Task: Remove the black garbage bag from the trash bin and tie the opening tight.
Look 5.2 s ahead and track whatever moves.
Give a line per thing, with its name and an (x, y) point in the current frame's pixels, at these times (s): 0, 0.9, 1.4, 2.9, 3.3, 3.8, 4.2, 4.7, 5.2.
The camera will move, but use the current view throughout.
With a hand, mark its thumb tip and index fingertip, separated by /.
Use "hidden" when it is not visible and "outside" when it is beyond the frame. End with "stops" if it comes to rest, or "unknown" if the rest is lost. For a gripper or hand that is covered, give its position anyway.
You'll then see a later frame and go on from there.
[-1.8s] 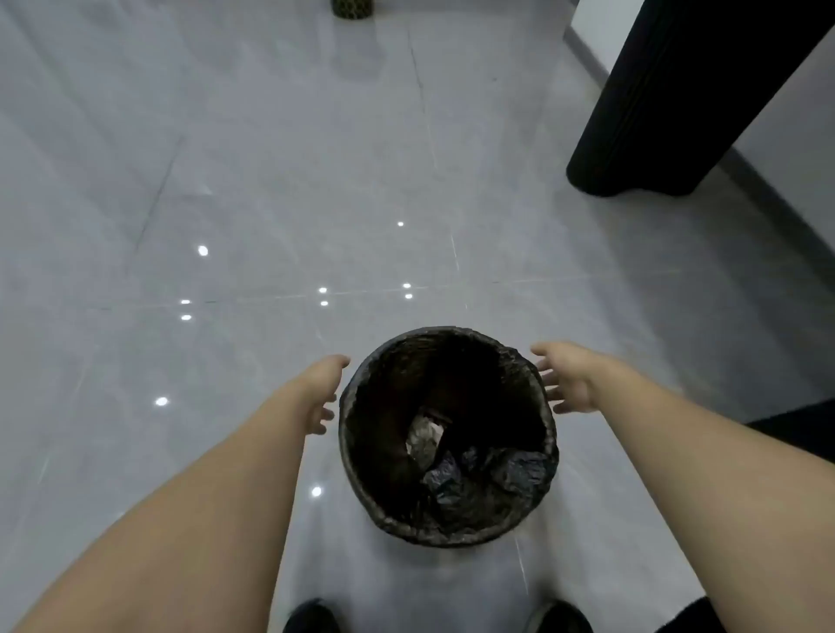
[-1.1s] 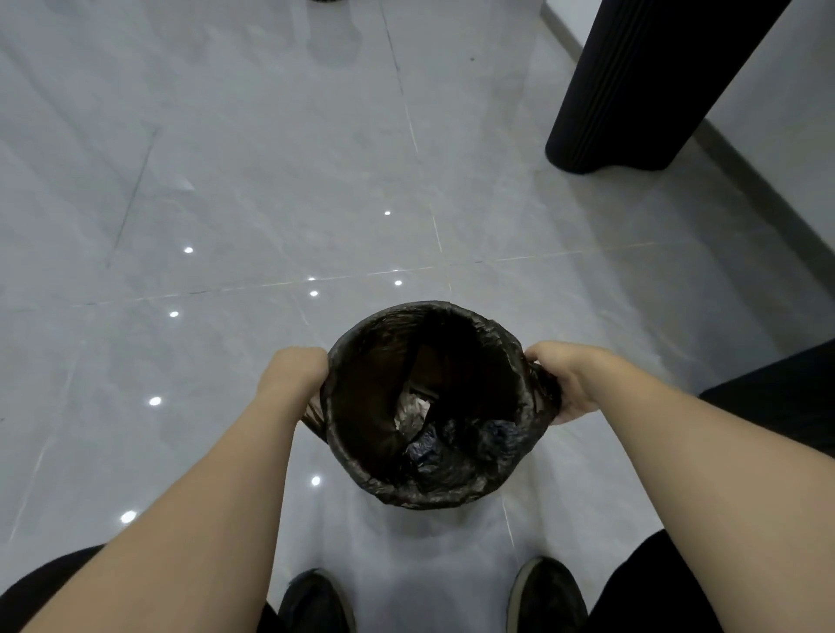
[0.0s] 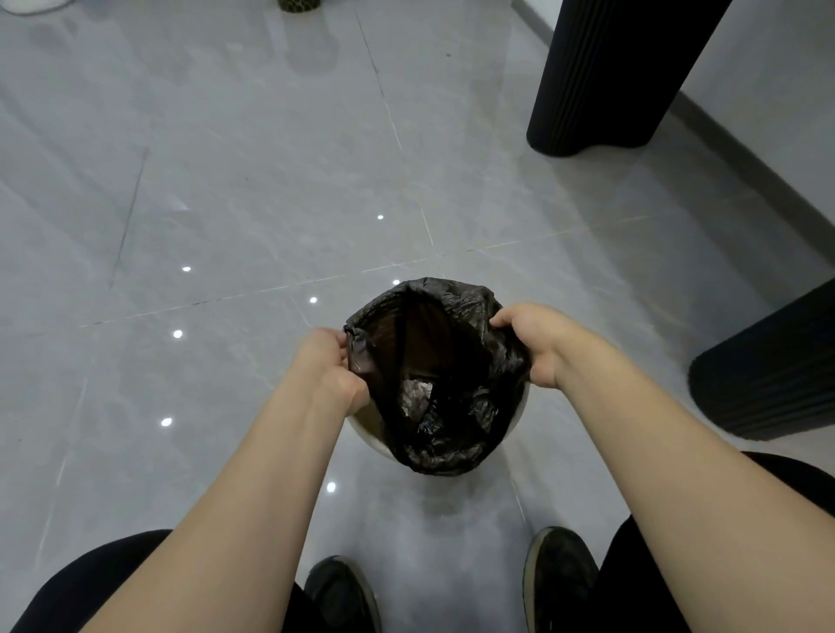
black garbage bag: (437, 376) (353, 177) (200, 106) (268, 280) (256, 272) (259, 312) (137, 296) (224, 390) (186, 330)
left hand: (361, 346)/(369, 331) (125, 29)/(158, 17) outside (262, 307)/(223, 300) (212, 288)/(213, 284) (208, 298)/(219, 293) (33, 305)/(46, 302) (215, 450)/(192, 460) (130, 368)/(144, 354)
right hand: (490, 328)/(477, 335) outside outside/(290, 3) (322, 180)/(313, 178) (266, 150)/(289, 148) (281, 235)/(278, 239) (153, 269)/(188, 219) (290, 360)/(308, 366) (208, 277)/(225, 276)

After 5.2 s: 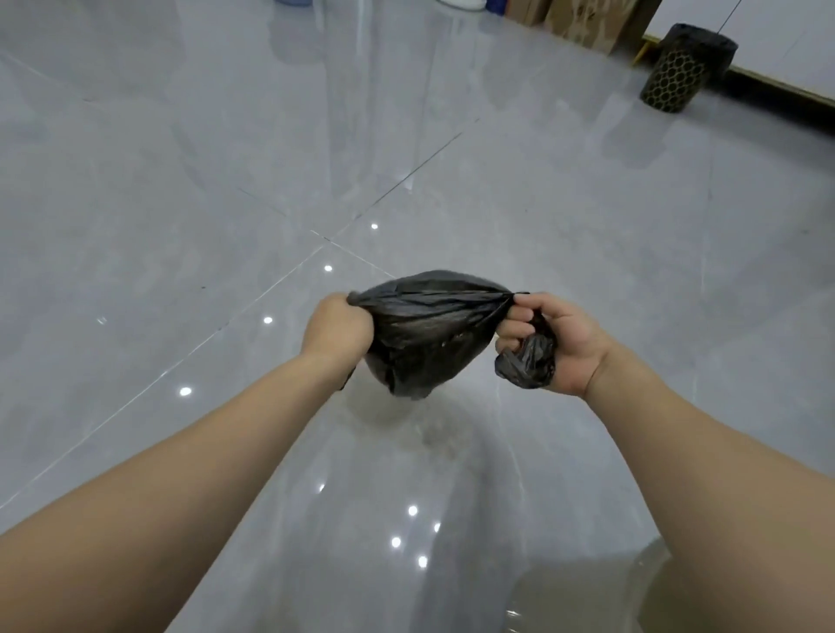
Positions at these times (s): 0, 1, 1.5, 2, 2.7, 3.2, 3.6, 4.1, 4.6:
black garbage bag: (425, 329) (531, 381) (479, 445) (432, 458) (462, 437) (485, 437) (474, 454) (472, 439) (462, 449)
left hand: (350, 325)/(371, 320) (463, 426)/(454, 427) (370, 435)/(349, 447) (337, 391)/(341, 402) (419, 367)/(427, 382) (457, 366)/(471, 378) (498, 380)/(481, 383) (453, 393)/(487, 375) (442, 390)/(464, 376)
right hand: (506, 302)/(527, 317) (572, 290)/(564, 294) (493, 359)/(487, 350) (387, 434)/(384, 435) (434, 386)/(455, 432) (525, 387)/(522, 381) (529, 373)/(518, 363) (505, 418)/(507, 433) (502, 418)/(502, 432)

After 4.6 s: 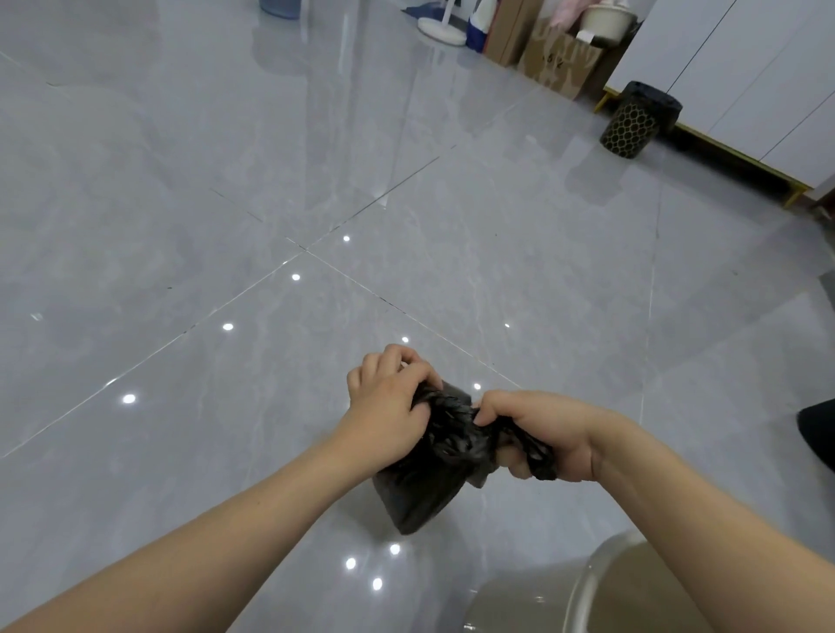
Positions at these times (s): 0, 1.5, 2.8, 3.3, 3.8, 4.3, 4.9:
black garbage bag: (433, 457) (445, 437) (438, 463) (445, 438) (448, 444) (455, 446) (442, 451)
left hand: (416, 400)/(437, 387) (379, 413)/(377, 412) (420, 358)/(428, 368) (416, 366)/(426, 381) (427, 368)/(442, 379) (464, 409)/(451, 361) (417, 386)/(426, 402)
right hand: (473, 426)/(471, 440) (502, 383)/(509, 400) (424, 418)/(449, 432) (475, 388)/(470, 381) (476, 390)/(461, 374) (474, 387)/(468, 383) (450, 400)/(447, 413)

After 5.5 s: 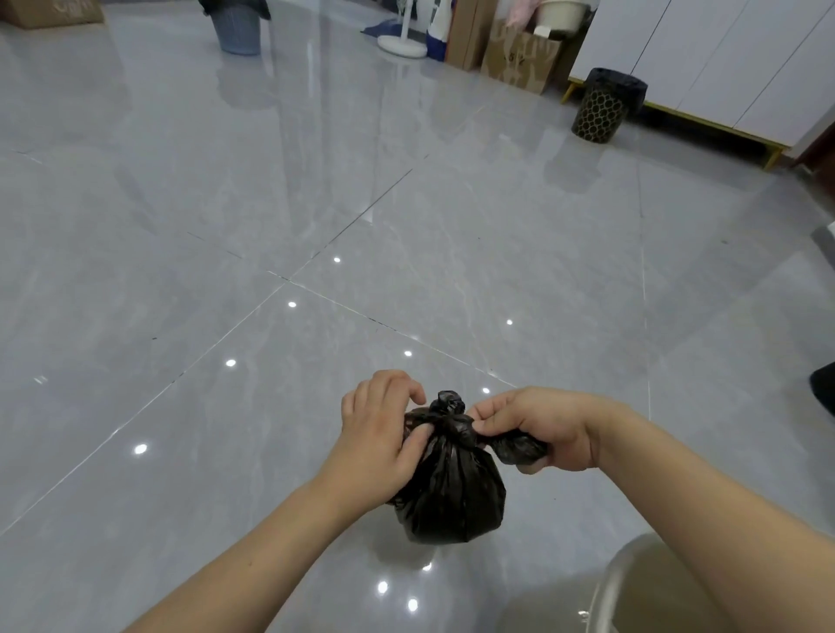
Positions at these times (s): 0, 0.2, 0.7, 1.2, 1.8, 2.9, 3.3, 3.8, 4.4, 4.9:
black garbage bag: (450, 480) (470, 481) (464, 499) (468, 484) (440, 477) (464, 419) (561, 371) hidden hidden hidden
left hand: (421, 427)/(425, 404) (445, 453)/(448, 429) (447, 429)/(449, 442) (456, 451)/(439, 459) (415, 414)/(428, 422) (420, 377)/(420, 387) (520, 314)/(531, 322) unknown
right hand: (474, 435)/(477, 439) (495, 447)/(489, 449) (488, 438)/(466, 434) (489, 434)/(466, 434) (477, 426)/(472, 435) (512, 389)/(512, 393) (625, 347)/(602, 342) unknown

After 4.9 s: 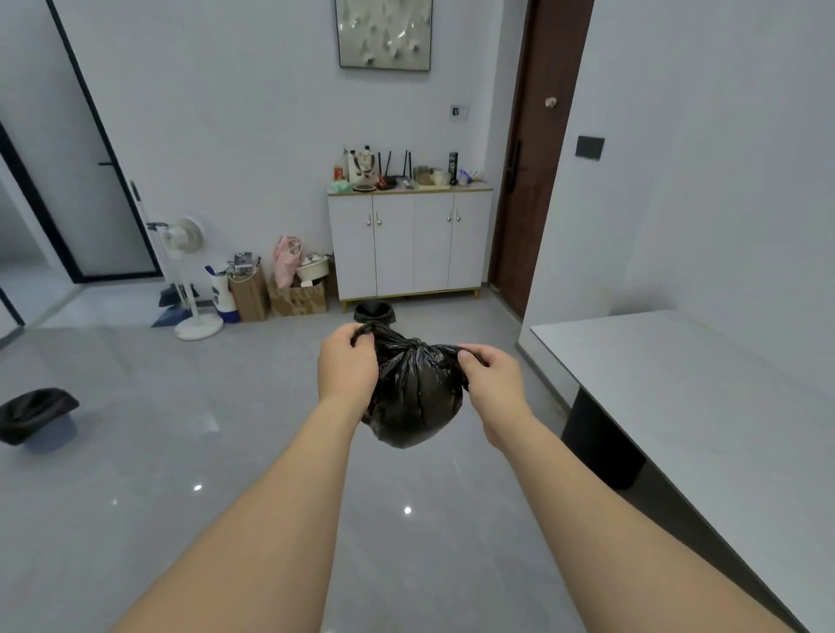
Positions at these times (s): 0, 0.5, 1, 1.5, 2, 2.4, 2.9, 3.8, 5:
black garbage bag: (412, 389) (356, 317) (317, 244) (316, 202) (346, 185) (391, 176) (461, 195) (542, 259) (544, 361)
left hand: (364, 330)/(378, 333) (325, 273)/(334, 272) (298, 209)/(306, 207) (302, 184)/(308, 186) (339, 176)/(343, 180) (398, 182)/(402, 185) (472, 203)/(474, 209) (543, 254)/(544, 256) (550, 355)/(552, 357)
right hand: (462, 354)/(449, 350) (397, 291)/(388, 290) (349, 225)/(345, 224) (341, 192)/(337, 193) (369, 183)/(365, 181) (420, 187)/(418, 186) (488, 211)/(487, 211) (557, 265)/(555, 265) (555, 366)/(563, 372)

